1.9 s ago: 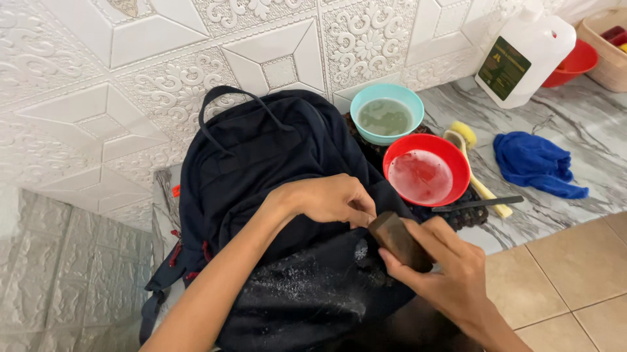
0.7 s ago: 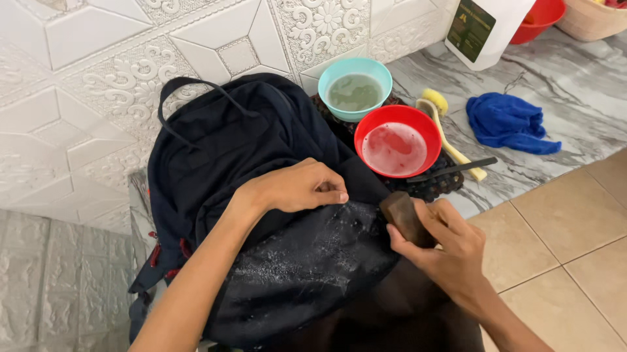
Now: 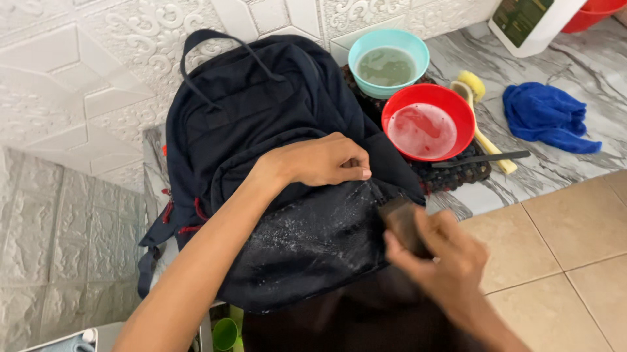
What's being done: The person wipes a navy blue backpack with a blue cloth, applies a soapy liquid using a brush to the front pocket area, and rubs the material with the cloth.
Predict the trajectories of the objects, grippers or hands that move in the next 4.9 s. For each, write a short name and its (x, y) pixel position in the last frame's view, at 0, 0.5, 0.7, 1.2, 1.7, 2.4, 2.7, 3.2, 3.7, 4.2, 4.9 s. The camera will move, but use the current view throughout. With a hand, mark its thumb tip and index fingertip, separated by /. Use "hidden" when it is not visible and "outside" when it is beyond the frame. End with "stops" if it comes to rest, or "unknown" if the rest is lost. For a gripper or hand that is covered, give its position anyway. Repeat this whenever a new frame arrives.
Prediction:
wooden brush with black bristles: (407, 228) (370, 252) (306, 281) (297, 251) (244, 257) (535, 82) (508, 107) (496, 121) stops
blue cloth: (547, 117) (547, 117) (547, 117) (547, 117) (547, 117) (547, 117) (547, 117) (566, 95) (268, 247) (252, 276) (300, 196)
left hand: (371, 180)/(360, 187) (370, 181)/(358, 189) (360, 179)/(351, 186) (214, 259)/(220, 261) (215, 259)/(222, 262) (218, 258)/(227, 262) (215, 255)/(226, 258) (216, 258)/(220, 262) (208, 257)/(221, 262) (202, 258)/(219, 267) (205, 258)/(223, 264)
right hand: (390, 238)/(413, 219) (358, 265)/(383, 240) (300, 296)/(307, 267) (286, 288)/(305, 264) (240, 278)/(242, 262) (527, 102)/(564, 84) (499, 127)/(528, 117) (586, 80)/(576, 74) (260, 294)/(233, 281) (214, 329)/(203, 315) (289, 232)/(279, 221)

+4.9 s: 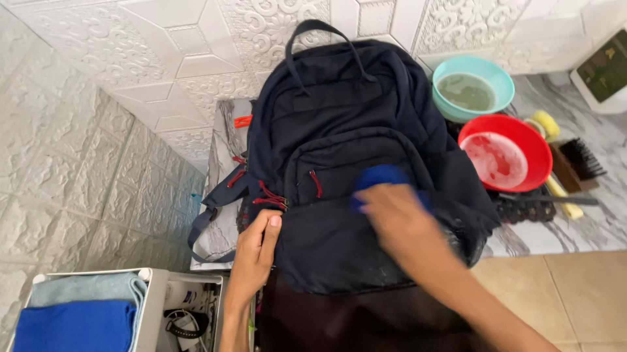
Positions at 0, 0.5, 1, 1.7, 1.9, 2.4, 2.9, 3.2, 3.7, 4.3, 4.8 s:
navy blue backpack: (361, 168) (362, 165) (360, 170) (359, 169) (356, 172) (365, 169) (361, 168) (362, 169) (359, 179) (360, 180) (367, 179)
blue cloth: (384, 188) (354, 201) (356, 257) (513, 234) (457, 264) (425, 262) (478, 219) (564, 172) (366, 187) (336, 263) (555, 71)
left hand: (278, 223)/(289, 234) (277, 224)/(286, 233) (273, 225)/(281, 235) (274, 224)/(282, 237) (272, 223)/(281, 236) (298, 251)/(283, 235) (295, 271)/(293, 275) (360, 273)/(361, 238) (361, 306)/(363, 315) (360, 304)/(357, 321) (352, 300)/(360, 298)
right hand: (367, 218)/(357, 206) (347, 240)/(330, 229) (343, 298)/(311, 279) (469, 246)/(461, 238) (412, 310)/(397, 299) (390, 291)/(364, 280) (489, 228)/(477, 201) (587, 182)/outside (392, 215)/(363, 204) (352, 264)/(338, 267) (599, 61)/(577, 42)

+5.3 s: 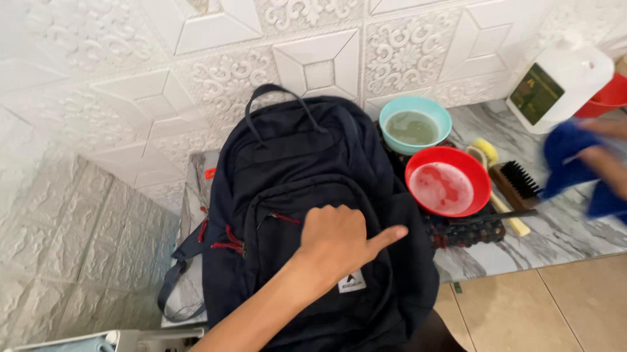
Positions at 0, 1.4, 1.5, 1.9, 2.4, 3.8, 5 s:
navy blue backpack: (315, 227) (285, 214) (291, 210) (288, 215) (286, 212) (282, 212) (282, 224)
wooden brush with black bristles: (516, 185) (516, 185) (516, 185) (519, 182) (529, 148) (364, 270) (334, 141)
blue cloth: (580, 164) (528, 171) stops
left hand: (406, 236)/(350, 251) (333, 227)/(312, 185) (323, 230)/(302, 187) (332, 324)/(302, 207) (328, 318)/(296, 214) (331, 324)/(297, 214) (351, 286)/(324, 198)
right hand: (590, 153)/(586, 130) (340, 313)/(327, 308) (370, 313)/(351, 264) (515, 198)/(539, 185) (529, 165)/(547, 142) (372, 278)/(356, 264) (332, 160)/(328, 136)

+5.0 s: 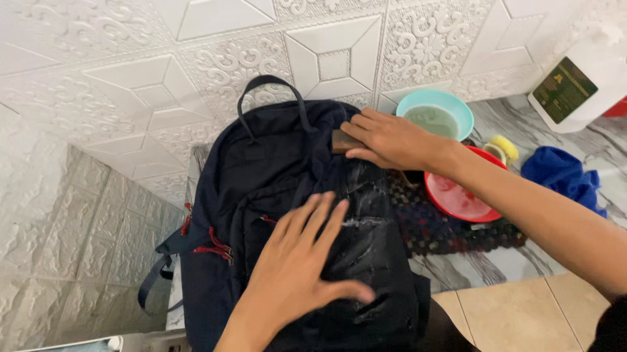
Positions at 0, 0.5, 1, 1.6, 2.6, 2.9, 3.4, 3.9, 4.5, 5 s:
wooden brush with black bristles: (351, 142) (358, 151) (364, 148) (345, 164) (346, 147) (367, 139) (436, 103) (463, 176) (336, 243) (329, 249)
left hand: (373, 303)/(345, 206) (435, 295)/(391, 254) (413, 274)/(376, 252) (325, 191)/(303, 185) (297, 184)/(301, 180) (322, 189)/(312, 166) (306, 212)/(308, 161) (304, 209)/(312, 162) (302, 213)/(303, 157) (304, 214)/(306, 157)
right hand: (348, 162)/(345, 135) (355, 169)/(350, 141) (358, 164)/(352, 138) (342, 192)/(338, 165) (341, 168)/(337, 149) (364, 162)/(354, 129) (421, 116)/(431, 99) (455, 192)/(450, 168) (344, 252)/(331, 221) (337, 264)/(311, 241)

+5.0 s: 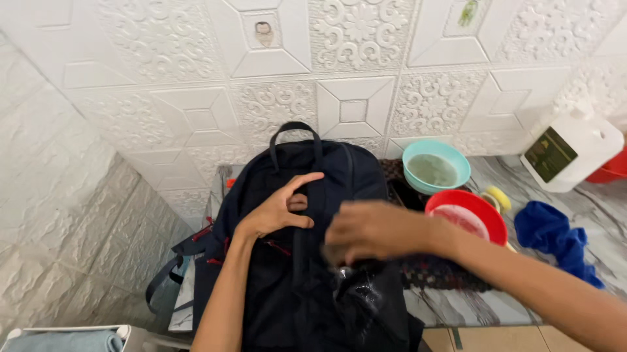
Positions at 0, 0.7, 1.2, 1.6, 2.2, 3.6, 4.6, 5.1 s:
navy blue backpack: (304, 249) (301, 252) (301, 261) (300, 260) (300, 257) (305, 251) (311, 243) (314, 238)
wooden brush with black bristles: (338, 252) (335, 241) outside (322, 325) outside (358, 212) (519, 202) (504, 219)
right hand: (341, 275)/(319, 253) (336, 263)/(328, 238) outside/(338, 346) (331, 342)/(317, 336) outside (356, 233)/(354, 211) (518, 218)/(537, 203) (548, 236)/(557, 208)

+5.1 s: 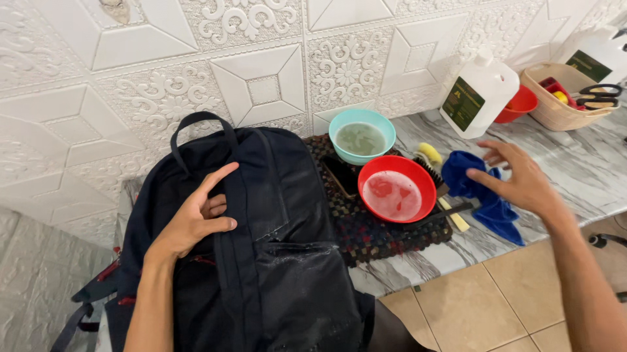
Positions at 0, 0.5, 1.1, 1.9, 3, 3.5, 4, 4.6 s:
navy blue backpack: (240, 244) (237, 257) (236, 256) stops
blue cloth: (480, 191) (463, 146) (262, 258) (253, 247) (257, 268) (274, 326) (285, 317) (278, 330)
right hand: (469, 183)/(473, 155) (511, 143)/(499, 117) (278, 279)/(257, 266) (288, 232)/(265, 221) (305, 297)/(279, 270) outside outside (341, 301)/(325, 297)

